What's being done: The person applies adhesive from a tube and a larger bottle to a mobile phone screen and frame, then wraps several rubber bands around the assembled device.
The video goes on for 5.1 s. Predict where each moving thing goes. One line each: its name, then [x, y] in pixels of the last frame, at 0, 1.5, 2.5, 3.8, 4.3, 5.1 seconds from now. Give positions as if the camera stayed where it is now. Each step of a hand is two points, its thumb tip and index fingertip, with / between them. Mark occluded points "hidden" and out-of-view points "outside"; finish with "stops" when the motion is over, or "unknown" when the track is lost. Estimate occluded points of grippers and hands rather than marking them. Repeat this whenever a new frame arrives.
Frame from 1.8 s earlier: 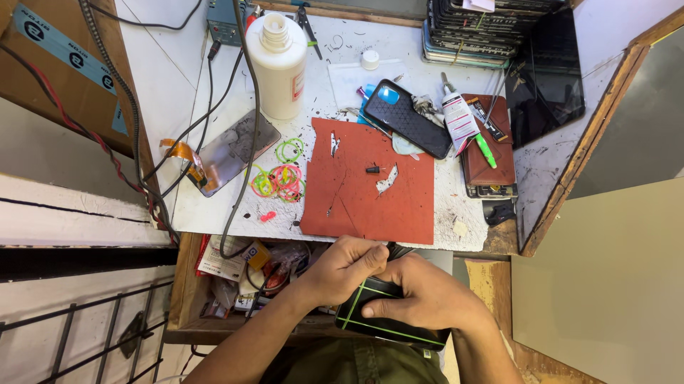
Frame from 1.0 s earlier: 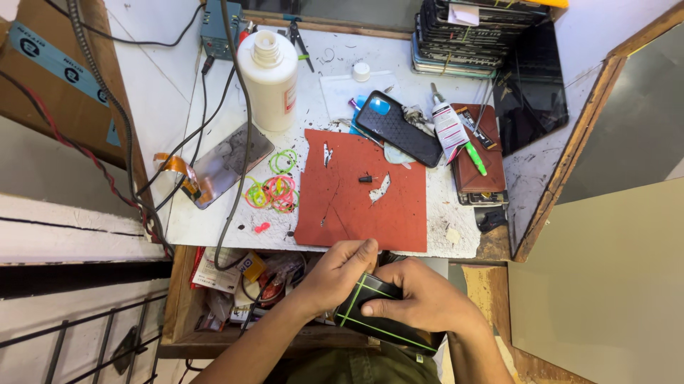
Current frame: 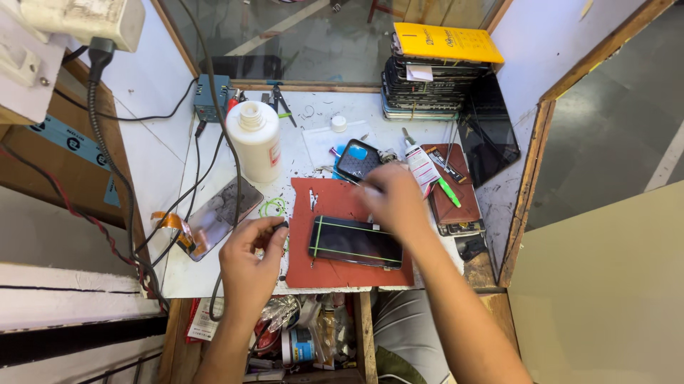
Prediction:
white adhesive tube: [421, 166] [386, 283] [391, 287] [463, 190] stops
small black tube cap: [281, 226] [344, 274] [351, 279] hidden hidden hidden
large white plastic bottle: [254, 143] [254, 143] [254, 143] [311, 87] [373, 82] [359, 83]
left hand: [284, 230]/[280, 220] [342, 277]/[350, 265] [348, 282]/[356, 269] [331, 107]/[280, 52] [386, 95]/[343, 33] [235, 234]/[239, 225]
right hand: [357, 192]/[367, 185] [386, 295]/[374, 269] [393, 300]/[382, 272] [438, 270]/[447, 260] [437, 290]/[444, 288] [353, 263]/[352, 218]

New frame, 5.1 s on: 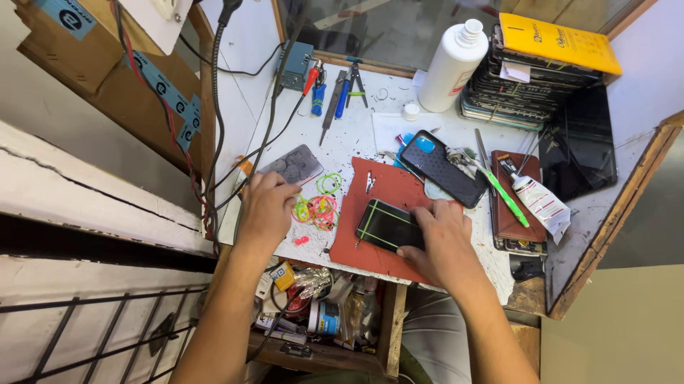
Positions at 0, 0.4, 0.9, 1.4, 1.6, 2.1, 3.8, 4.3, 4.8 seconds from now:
black smartphone with green bands: [398, 230] [396, 247] [421, 268] [406, 259] [448, 259] [375, 280] hidden hidden [391, 230]
yellow rubber band: hidden hidden [338, 223] [424, 256] [407, 250] hidden hidden hidden hidden
left hand: [292, 198]/[298, 190] [283, 187]/[278, 181] [339, 221]/[335, 211] [418, 352]/[425, 292] [373, 269]/[368, 201] [359, 210]/[372, 210] unknown
right hand: [403, 253]/[412, 207] [395, 255]/[404, 241] [434, 238]/[421, 232] [416, 249]/[412, 241] [463, 235]/[452, 224] [381, 283]/[370, 274] unknown

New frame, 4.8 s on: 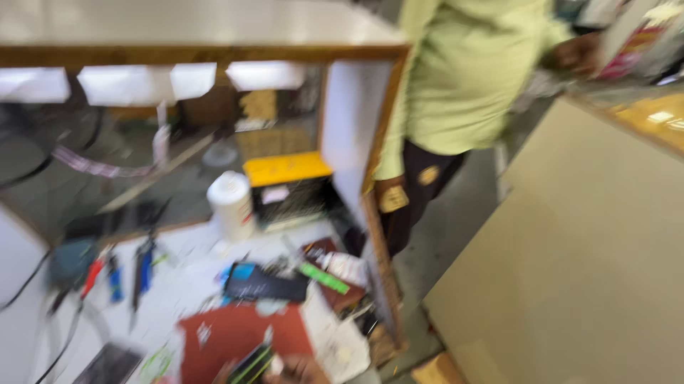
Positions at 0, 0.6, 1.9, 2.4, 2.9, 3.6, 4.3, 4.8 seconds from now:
black smartphone with green bands: [252, 367] outside outside outside outside outside [469, 329] outside
yellow rubber band: hidden [268, 368] outside outside outside [303, 358] [298, 369] [294, 376]
yellow rubber band: hidden hidden hidden hidden hidden hidden [170, 376] outside
left hand: [261, 376]/[246, 331] outside/[235, 360] outside outside outside outside outside/[167, 380] outside
right hand: [262, 376]/[254, 372] [282, 372]/[274, 373] outside unknown

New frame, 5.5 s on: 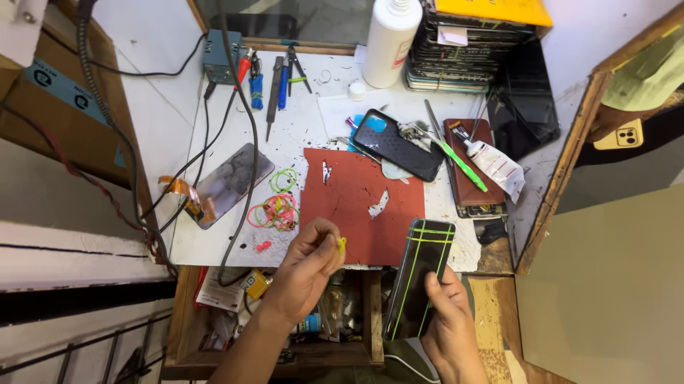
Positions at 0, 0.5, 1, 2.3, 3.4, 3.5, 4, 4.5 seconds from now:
black smartphone with green bands: [420, 279] [402, 284] [413, 286] [387, 286] [364, 307] [364, 305] [364, 303] [382, 291]
yellow rubber band: [431, 241] [410, 245] [422, 243] [368, 273] [337, 295] [337, 293] [337, 291] [363, 260]
yellow rubber band: [341, 245] [357, 255] [370, 269] [387, 281] hidden hidden hidden [371, 274]
left hand: [326, 238]/[335, 241] [344, 247]/[348, 255] [342, 247]/[350, 261] [337, 271]/[359, 236] [367, 311]/[364, 297] [361, 307]/[357, 296] [359, 303]/[355, 293] [351, 307]/[346, 239]
right hand: [429, 274]/[418, 256] [414, 279]/[400, 259] [428, 277]/[408, 267] [406, 282]/[395, 255] [369, 324]/[376, 307] [369, 323]/[377, 302] [369, 321]/[374, 296] [388, 289]/[398, 257]

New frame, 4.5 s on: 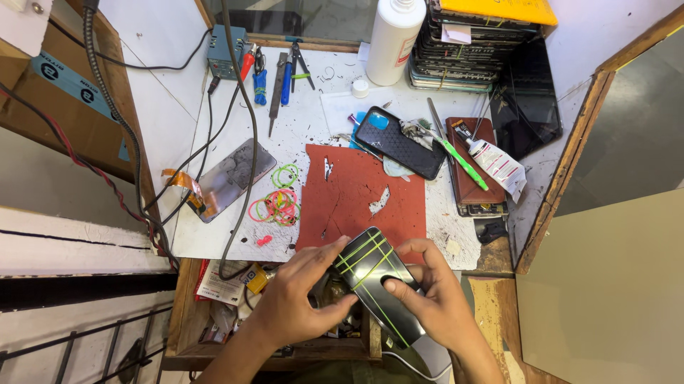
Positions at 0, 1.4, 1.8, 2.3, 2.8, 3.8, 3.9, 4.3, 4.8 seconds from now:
black smartphone with green bands: [383, 286] [400, 226] [400, 201] [415, 233] [396, 268] [388, 254] [389, 253] [360, 273] [360, 322]
yellow rubber band: [363, 256] [373, 199] [386, 223] [402, 274] [404, 310] hidden hidden hidden hidden
yellow rubber band: [372, 270] [379, 205] [389, 217] [404, 263] [401, 301] hidden hidden hidden hidden
pink rubber band: hidden hidden hidden hidden [265, 207] [329, 243] [337, 243] [350, 263] [343, 273]
left hand: [351, 302]/[346, 234] [266, 217]/[259, 215] [265, 216]/[257, 212] [256, 216]/[251, 213] [263, 210]/[264, 199] [320, 240]/[323, 221] [332, 244]/[330, 237] [360, 262]/[361, 229] [358, 253]/[359, 206]
right hand: [389, 285]/[399, 254] [403, 251]/[424, 195] [399, 201]/[407, 189] [428, 206]/[426, 191] [392, 245]/[426, 225] [368, 282]/[393, 218] [367, 283]/[395, 218] [365, 298]/[373, 237] [360, 335]/[362, 270]

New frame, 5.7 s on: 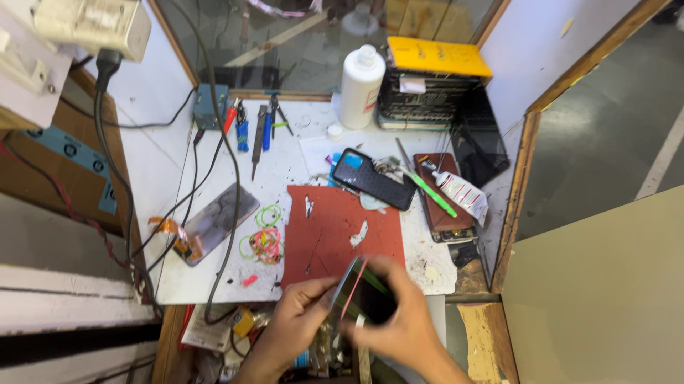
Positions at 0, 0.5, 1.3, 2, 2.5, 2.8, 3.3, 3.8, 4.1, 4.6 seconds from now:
black smartphone with green bands: [366, 299] [368, 305] [349, 330] [364, 298] [403, 285] [399, 294] [390, 284] [383, 286] [376, 288] [349, 304]
pink rubber band: [354, 288] [352, 268] [323, 328] [348, 270] [402, 234] [397, 243] [382, 250] [371, 255] [362, 255] [336, 270]
yellow-green rubber band: hidden hidden hidden hidden hidden hidden [247, 261] [274, 266] [273, 267] [283, 270]
left hand: [338, 292]/[350, 281] [336, 285]/[332, 258] [333, 268]/[327, 296] [335, 292]/[325, 287] [258, 254]/[258, 243] [260, 249]/[255, 248] [246, 256]/[238, 241] [259, 247]/[300, 251] [265, 251]/[301, 250] [264, 252]/[296, 255]
right hand: [347, 341]/[355, 280] [342, 324]/[365, 254] [351, 363]/[342, 293] [340, 319]/[363, 247] [384, 280]/[397, 230] [412, 276]/[394, 256] [365, 301]/[398, 243] [358, 310]/[388, 241] [356, 314]/[374, 243] [365, 326]/[321, 271]

